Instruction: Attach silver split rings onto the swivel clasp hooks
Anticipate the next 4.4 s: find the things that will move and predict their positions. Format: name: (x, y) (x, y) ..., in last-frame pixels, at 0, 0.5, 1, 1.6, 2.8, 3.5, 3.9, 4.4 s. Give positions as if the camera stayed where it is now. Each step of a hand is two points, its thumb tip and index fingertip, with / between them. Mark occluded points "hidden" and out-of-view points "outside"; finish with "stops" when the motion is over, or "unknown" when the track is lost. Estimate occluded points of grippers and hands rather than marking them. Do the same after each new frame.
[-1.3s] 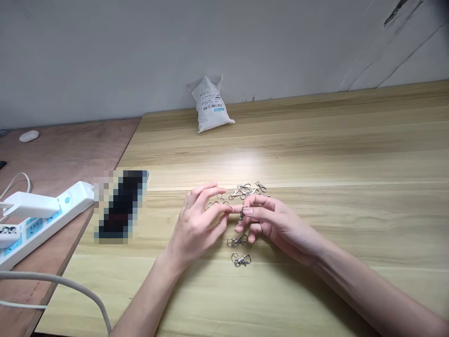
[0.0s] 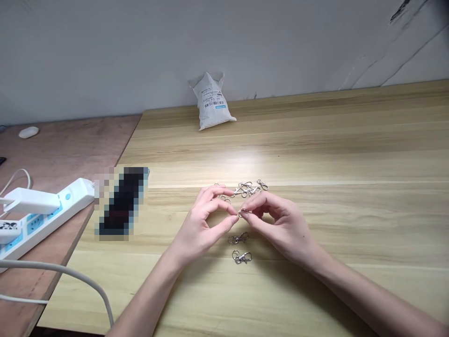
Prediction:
silver split ring: (237, 215) (234, 217) (230, 209) stops
left hand: (236, 219)/(236, 219) (231, 218)/(232, 219) (225, 211)/(229, 213) stops
right hand: (246, 213)/(246, 215) (245, 217)/(243, 221) (248, 210)/(246, 212) (251, 205)/(245, 209) stops

